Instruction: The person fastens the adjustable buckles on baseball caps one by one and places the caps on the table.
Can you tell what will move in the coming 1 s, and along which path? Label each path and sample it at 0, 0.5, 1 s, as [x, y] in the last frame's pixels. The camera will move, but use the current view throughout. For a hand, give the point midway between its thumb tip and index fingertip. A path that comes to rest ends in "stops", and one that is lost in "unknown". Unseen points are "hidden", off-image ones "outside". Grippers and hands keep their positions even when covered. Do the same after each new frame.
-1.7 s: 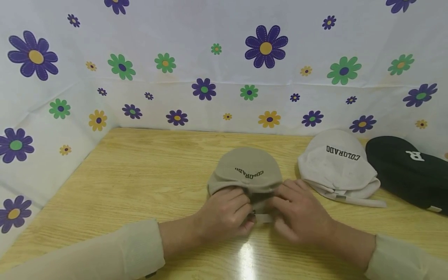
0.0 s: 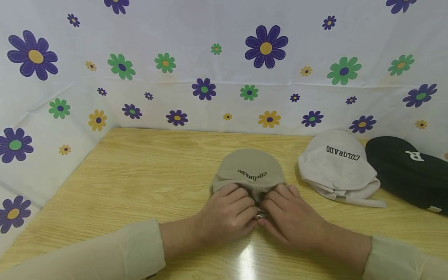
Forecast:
khaki Colorado baseball cap: [249, 180] [253, 176] [265, 170]
left hand: [247, 208] [248, 202] [245, 188]
right hand: [251, 208] [255, 200] [267, 192]

